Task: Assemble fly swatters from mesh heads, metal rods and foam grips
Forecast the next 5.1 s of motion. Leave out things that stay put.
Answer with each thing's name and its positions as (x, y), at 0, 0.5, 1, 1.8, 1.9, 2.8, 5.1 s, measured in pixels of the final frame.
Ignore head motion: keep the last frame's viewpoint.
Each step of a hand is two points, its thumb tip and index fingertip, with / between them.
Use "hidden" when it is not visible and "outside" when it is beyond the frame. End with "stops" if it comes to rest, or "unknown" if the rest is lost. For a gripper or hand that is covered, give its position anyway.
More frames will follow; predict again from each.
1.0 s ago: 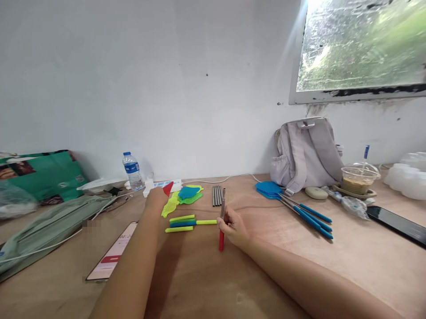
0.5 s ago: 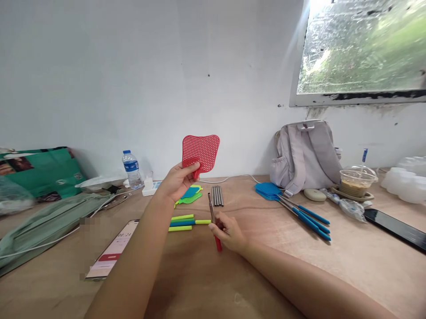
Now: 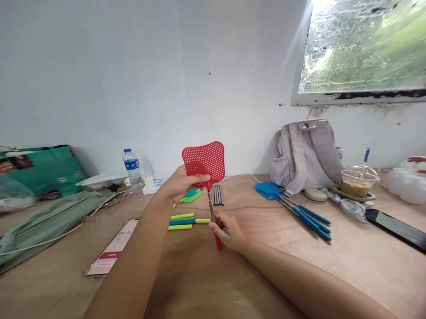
red mesh swatter head: (204, 162) (213, 165) (208, 165) (210, 169) (212, 169) (216, 170) (270, 189)
left hand: (211, 178)/(209, 174) (212, 183)/(213, 180) (215, 188)/(214, 183) (217, 193)/(217, 188) (217, 194)/(217, 189) (223, 193)/(221, 191) (171, 201)/(171, 198)
right hand: (210, 225)/(213, 227) (210, 227)/(214, 229) (211, 225)/(215, 227) (210, 230)/(218, 226) (211, 229)/(219, 226) (211, 226)/(217, 238) (271, 190)/(273, 189)

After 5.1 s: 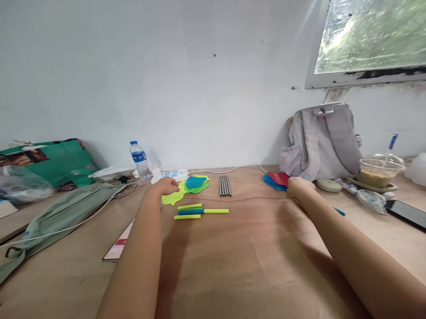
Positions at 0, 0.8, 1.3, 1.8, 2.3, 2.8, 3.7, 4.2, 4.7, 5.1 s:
yellow-green mesh swatter head: (173, 196) (184, 187) (182, 167) (247, 198) (242, 197) (197, 186) (207, 186) (210, 186) (206, 181) (210, 179)
metal rod: (229, 186) (230, 185) (232, 186) (243, 181) (256, 177) (238, 210) (247, 208) (248, 213) (241, 213) (240, 212)
left hand: (179, 191)/(178, 189) (187, 197)/(184, 192) (173, 168)/(170, 158) (239, 197)/(238, 188) (234, 198)/(230, 190) (198, 196)/(192, 186) (210, 195)/(205, 190) (214, 196)/(207, 195) (211, 194)/(208, 188) (215, 196)/(214, 192)
right hand: (281, 180)/(283, 180) (234, 197)/(234, 196) (239, 193)/(238, 193) (256, 191)/(256, 191) (266, 192)/(262, 190) (253, 214)/(254, 221) (256, 215)/(256, 219) (253, 218)/(255, 227) (247, 218)/(249, 231) (244, 213)/(247, 226)

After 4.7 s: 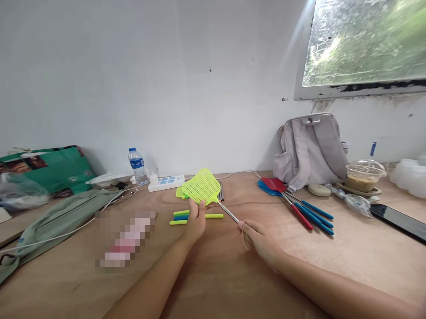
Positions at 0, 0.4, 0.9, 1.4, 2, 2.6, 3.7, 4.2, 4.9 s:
yellow-green mesh swatter head: (202, 187) (206, 185) (245, 180) (298, 170) (302, 183) (260, 191) (294, 186) (307, 197) (301, 205)
metal rod: (234, 218) (233, 217) (237, 205) (255, 200) (255, 203) (245, 211) (254, 205) (257, 211) (255, 215)
yellow-green foam grip: (214, 216) (214, 216) (220, 218) (229, 216) (223, 217) (220, 217) (223, 219) (226, 220) (233, 220)
left hand: (206, 200)/(203, 194) (209, 201)/(209, 198) (221, 219)/(223, 218) (227, 219)/(233, 213) (214, 224)/(222, 209) (217, 222)/(216, 217) (217, 227)/(222, 221) (224, 228)/(224, 221) (223, 217)/(228, 217)
right hand: (239, 222)/(241, 236) (237, 218)/(240, 231) (234, 210)/(237, 212) (247, 205)/(247, 208) (245, 204)/(246, 206) (243, 210)/(243, 216) (246, 205)/(247, 208) (243, 209)/(247, 216) (255, 206)/(249, 213)

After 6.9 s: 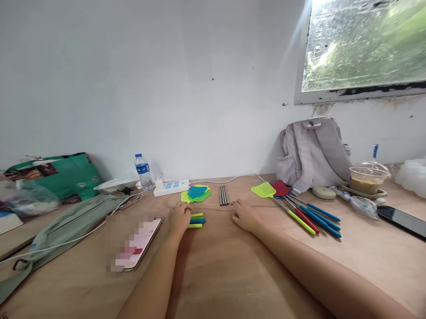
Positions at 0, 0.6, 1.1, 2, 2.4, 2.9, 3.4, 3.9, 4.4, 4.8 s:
metal rod: (227, 195) (232, 196) (251, 203) (264, 226) (264, 228) (270, 226) (274, 230) (269, 224) (269, 218) (270, 218)
yellow-green foam grip: (196, 215) (198, 216) (199, 216) (200, 214) (219, 215) (226, 225) (249, 240) (249, 238) (255, 246) (254, 246)
left hand: (186, 211)/(192, 211) (193, 214)/(197, 216) (193, 216)/(199, 216) (197, 217)/(206, 213) (218, 219)/(225, 212) (228, 230)/(236, 224) (252, 247)/(260, 240) (202, 214)/(208, 214) (187, 205)/(188, 201) (190, 204)/(186, 208)
right hand: (236, 215)/(231, 207) (240, 203)/(240, 202) (255, 209)/(257, 214) (248, 235)/(246, 234) (247, 230)/(246, 224) (249, 226)/(252, 222) (255, 220)/(245, 228) (253, 216)/(253, 226) (253, 220)/(255, 226) (252, 220)/(254, 226)

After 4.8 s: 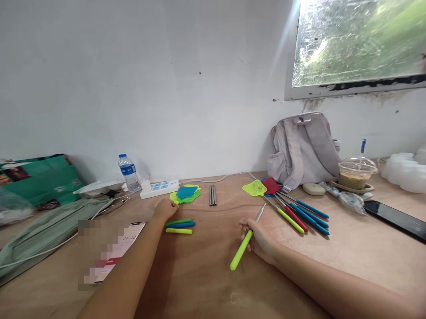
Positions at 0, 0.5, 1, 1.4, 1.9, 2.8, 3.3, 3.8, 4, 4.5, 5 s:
metal rod: (256, 222) (255, 222) (253, 222) (246, 225) (224, 232) (226, 231) (229, 234) (232, 234) (233, 236) (236, 238) (210, 221)
yellow-green foam grip: (242, 250) (241, 251) (240, 249) (259, 257) (247, 270) (254, 271) (258, 274) (261, 275) (264, 276) (265, 276) (231, 232)
yellow-green mesh swatter head: (176, 198) (174, 202) (172, 190) (169, 176) (187, 205) (198, 203) (202, 198) (205, 197) (204, 203) (190, 201) (176, 199)
left hand: (178, 206)/(175, 210) (179, 208)/(175, 209) (169, 204)/(174, 198) (167, 190)/(166, 188) (198, 202)/(197, 202) (211, 206)/(208, 205) (214, 207)/(212, 207) (216, 207)/(218, 210) (217, 212)/(217, 215) unknown
right hand: (240, 222)/(242, 228) (239, 222)/(241, 228) (239, 222)/(240, 227) (239, 221)/(241, 226) (225, 235)/(216, 232) (223, 237)/(220, 235) (226, 238)/(224, 242) (227, 237)/(224, 240) (227, 240)/(226, 245) (228, 242)/(231, 243) (229, 240)/(237, 245)

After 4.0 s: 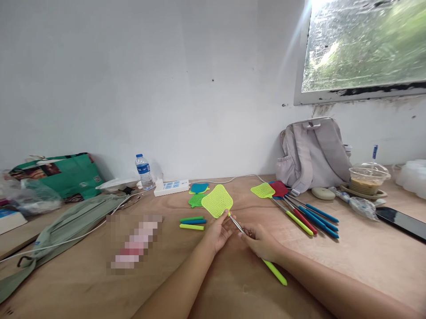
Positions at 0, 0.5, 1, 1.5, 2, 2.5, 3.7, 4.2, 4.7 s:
metal rod: (244, 232) (247, 234) (223, 218) (223, 218) (225, 220) (226, 218) (272, 192) (280, 199) (288, 207)
yellow-green foam grip: (275, 270) (276, 270) (241, 229) (241, 230) (240, 231) (240, 228) hidden (307, 222) (303, 220)
yellow-green mesh swatter head: (217, 201) (204, 199) (191, 196) (190, 197) (192, 196) (192, 194) (257, 174) (270, 188) (269, 188)
right hand: (238, 236)/(238, 241) (239, 238)/(242, 240) (240, 236)/(247, 241) (241, 235)/(247, 242) (240, 235)/(246, 246) (242, 227)/(245, 247) (276, 199)/(276, 204) (270, 206)/(266, 203) (230, 212)/(227, 205)

